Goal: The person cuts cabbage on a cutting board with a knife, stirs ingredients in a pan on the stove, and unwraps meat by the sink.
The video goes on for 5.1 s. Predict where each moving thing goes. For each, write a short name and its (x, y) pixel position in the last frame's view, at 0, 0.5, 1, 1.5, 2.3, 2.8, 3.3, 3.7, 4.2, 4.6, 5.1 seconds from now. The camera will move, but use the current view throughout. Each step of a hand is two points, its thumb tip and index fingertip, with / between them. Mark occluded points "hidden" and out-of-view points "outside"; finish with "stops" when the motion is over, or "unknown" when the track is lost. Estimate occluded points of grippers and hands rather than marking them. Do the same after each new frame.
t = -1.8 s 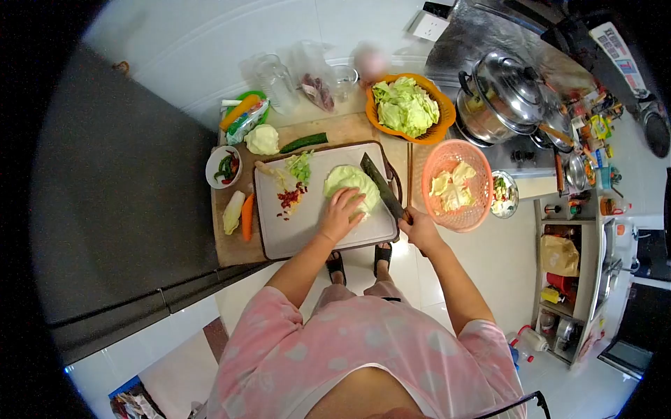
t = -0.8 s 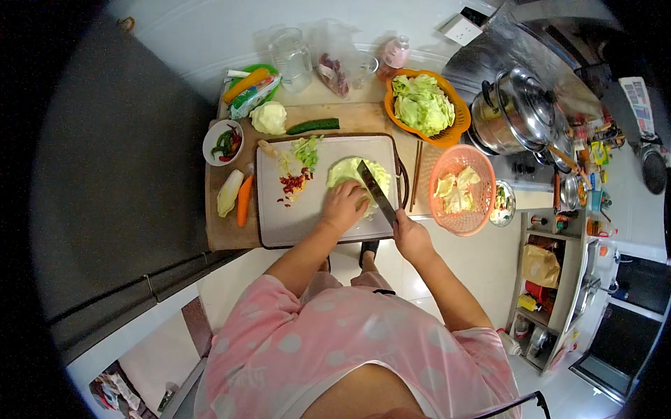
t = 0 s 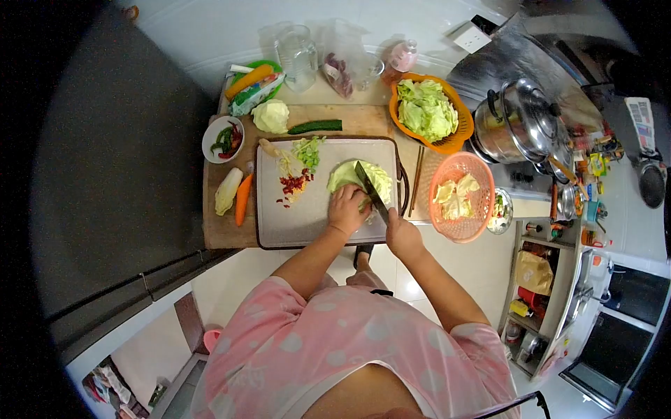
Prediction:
cleaver with wooden handle: (373, 194) (371, 192) (372, 193) (359, 173) (389, 175) (429, 223) (402, 218) (398, 208) (392, 202) (384, 196) (378, 181)
cabbage chunk: (360, 182) (359, 182) (360, 183) (356, 184) (355, 202) (375, 200) (375, 195) (376, 198) (365, 201) stops
left hand: (366, 207)/(364, 196) (367, 208)/(364, 197) (365, 212)/(362, 202) (363, 213)/(359, 203) (344, 228)/(364, 193) (354, 213)/(394, 188) (370, 210)/(372, 176) (376, 216)/(376, 185) (374, 207)/(369, 189) (371, 209)/(366, 194) (372, 210)/(368, 195)
right hand: (392, 225)/(391, 215) (389, 223)/(390, 210) (387, 221)/(390, 211) (377, 202)/(379, 187) (397, 202)/(404, 190) (426, 248)/(430, 242) (402, 246)/(410, 237) (400, 235)/(407, 224) (399, 241)/(410, 225) (399, 226)/(401, 216) (387, 210)/(394, 200)

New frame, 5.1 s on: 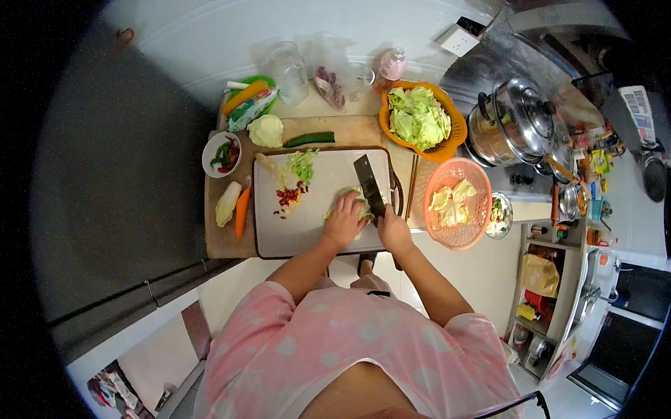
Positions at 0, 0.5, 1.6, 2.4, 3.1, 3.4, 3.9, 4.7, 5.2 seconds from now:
cleaver with wooden handle: (370, 191) (371, 212) (359, 213) (339, 218) (396, 247) (381, 240) (356, 219) (431, 138) (458, 131)
cabbage chunk: (355, 206) (351, 216) (349, 214) (364, 204) (372, 212) (372, 211) (364, 192) (434, 106) (427, 113)
left hand: (366, 220)/(361, 205) (351, 241)/(352, 214) (339, 248)/(337, 225) (333, 236)/(332, 224) (359, 239)/(384, 206) (362, 238)/(384, 209) (366, 209)/(370, 183) (440, 120)/(437, 96) (432, 124)/(428, 101)
right hand: (380, 219)/(386, 209) (383, 241)/(390, 229) (371, 242)/(378, 227) (360, 243)/(360, 230) (387, 267)/(392, 261) (370, 259)/(377, 254) (343, 230)/(350, 221) (425, 146)/(428, 139) (458, 152)/(461, 142)

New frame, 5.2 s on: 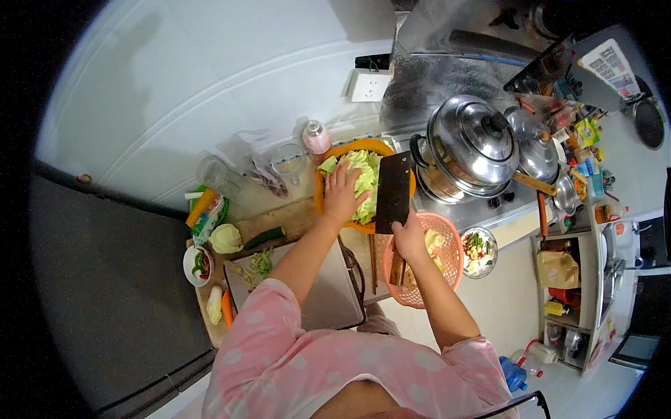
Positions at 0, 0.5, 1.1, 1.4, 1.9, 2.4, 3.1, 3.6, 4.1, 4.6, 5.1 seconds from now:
cleaver with wooden handle: (393, 196) (384, 226) (359, 277) (317, 279) (320, 277) (307, 271) stops
pale cabbage leaves: (433, 245) (433, 245) (433, 245) (433, 245) (433, 245) (414, 253) (421, 255) (425, 248) (413, 254) (410, 246) (429, 241)
left hand: (368, 192)/(358, 169) (300, 227)/(301, 218) (296, 282)/(298, 280) (269, 274)/(267, 271) (315, 261)/(314, 258) (402, 247)/(405, 239) (424, 260)/(422, 250) (441, 258)/(435, 243) (431, 251)/(428, 243) (416, 233)/(410, 224) (372, 210)/(359, 195)
right hand: (395, 222)/(399, 206) (385, 259)/(387, 243) (359, 309)/(365, 295) (335, 313)/(325, 300) (337, 306)/(330, 296) (440, 265)/(435, 255) (446, 255)/(441, 243) (450, 250)/(444, 242) (448, 238)/(448, 234) (426, 255)/(425, 238) (439, 240)/(438, 227)

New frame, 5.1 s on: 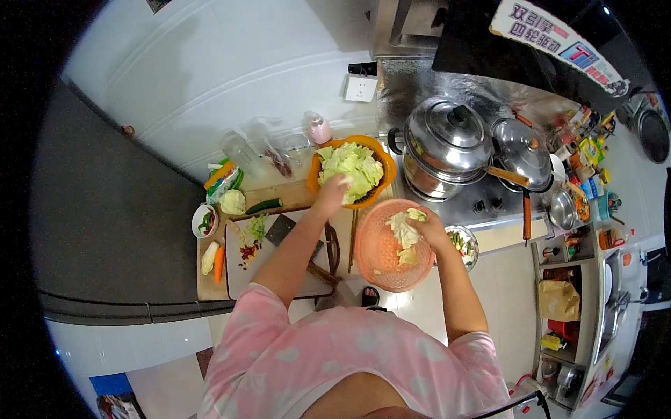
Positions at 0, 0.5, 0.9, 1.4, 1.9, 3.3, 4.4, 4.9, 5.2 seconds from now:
cleaver with wooden handle: (287, 235) (287, 235) (287, 235) (287, 235) (287, 235) (313, 248) (296, 256) (294, 250) (296, 250)
pale cabbage leaves: (405, 228) (361, 197) (329, 203) (338, 210) (327, 205) (290, 251) stops
left hand: (349, 186)/(343, 175) (348, 188)/(343, 176) (325, 203)/(323, 197) (334, 208)/(335, 202) (319, 203)/(322, 195) (291, 261)/(279, 247) (297, 266)/(296, 256) stops
right hand: (406, 220)/(409, 210) (365, 187)/(369, 183) (378, 191)/(386, 181) (399, 254)/(398, 246) (367, 188)/(375, 169) (326, 270)/(327, 261) (309, 284)/(312, 273) (307, 277)/(310, 268) (310, 273)/(311, 264)

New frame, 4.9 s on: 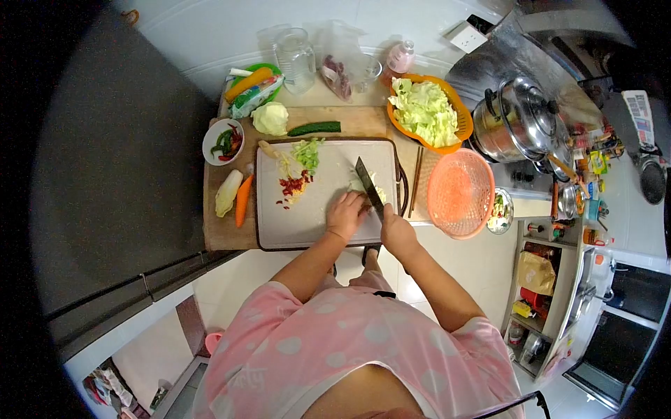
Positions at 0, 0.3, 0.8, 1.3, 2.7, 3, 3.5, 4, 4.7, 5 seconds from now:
cleaver with wooden handle: (370, 189) (371, 190) (413, 206) (415, 217) (397, 223) (387, 214) (355, 217) (385, 205) (475, 122) (472, 120)
pale cabbage leaves: (363, 189) (362, 187) (366, 200) (369, 196) (374, 195) (367, 195) (348, 197) (384, 183) (436, 105) hidden
left hand: (362, 211)/(363, 199) (363, 209)/(364, 200) (351, 199)/(381, 190) (360, 202)/(363, 183) (374, 207)/(378, 182) (356, 186)/(353, 163) (356, 202)/(345, 180) (392, 188)/(388, 169) (442, 113)/(444, 97) (436, 115)/(434, 96)
right hand: (387, 223)/(388, 212) (387, 218)/(389, 207) (413, 230)/(418, 225) (411, 239)/(416, 234) (396, 240)/(398, 236) (386, 232)/(388, 226) (354, 236)/(356, 229) (381, 225)/(382, 219) (474, 144)/(477, 132) (471, 147)/(471, 139)

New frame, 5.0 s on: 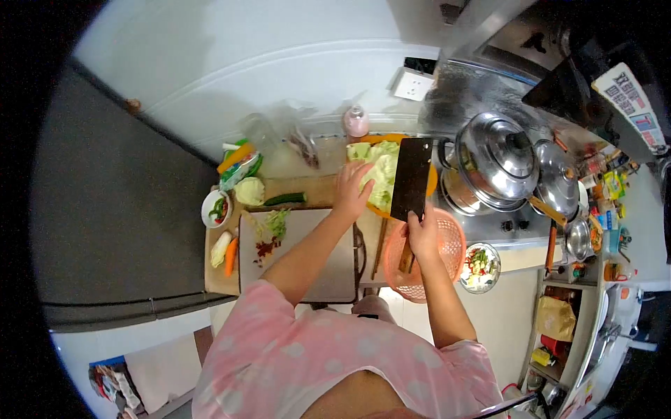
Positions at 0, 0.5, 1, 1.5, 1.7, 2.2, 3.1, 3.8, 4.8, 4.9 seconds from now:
cleaver with wooden handle: (410, 182) (314, 249) (310, 243) (287, 236) stops
small napa cabbage heart: (220, 249) (220, 249) (221, 246) (223, 241) (223, 242) (230, 241) (205, 213) (213, 199) stops
carrot: (230, 257) (230, 257) (230, 257) (230, 257) (230, 257) (231, 249) (206, 219) (214, 207) stops
cucumber: (285, 198) (285, 198) (285, 198) (285, 198) (285, 198) (279, 200) (265, 201) (219, 227) (219, 214) (219, 214)
piece of ginger: (250, 219) (250, 219) (250, 219) (250, 219) (250, 219) (250, 219) (250, 219) hidden (225, 212) (224, 213)
left hand: (372, 182)/(369, 164) (254, 250)/(252, 251) (223, 263)/(207, 247) (222, 249)/(210, 237) (215, 246)/(207, 237) (234, 259)/(217, 235) (209, 231)/(190, 208) (214, 216)/(203, 193) (218, 226)/(210, 201) (216, 225)/(209, 202)
right hand: (409, 212)/(411, 204) (324, 275)/(328, 260) (318, 274)/(318, 258) (274, 248)/(267, 240) (258, 231)/(251, 225) (274, 207)/(269, 200) (257, 205)/(248, 194) (219, 219)/(212, 214) (225, 213)/(230, 205) (227, 215)/(230, 207)

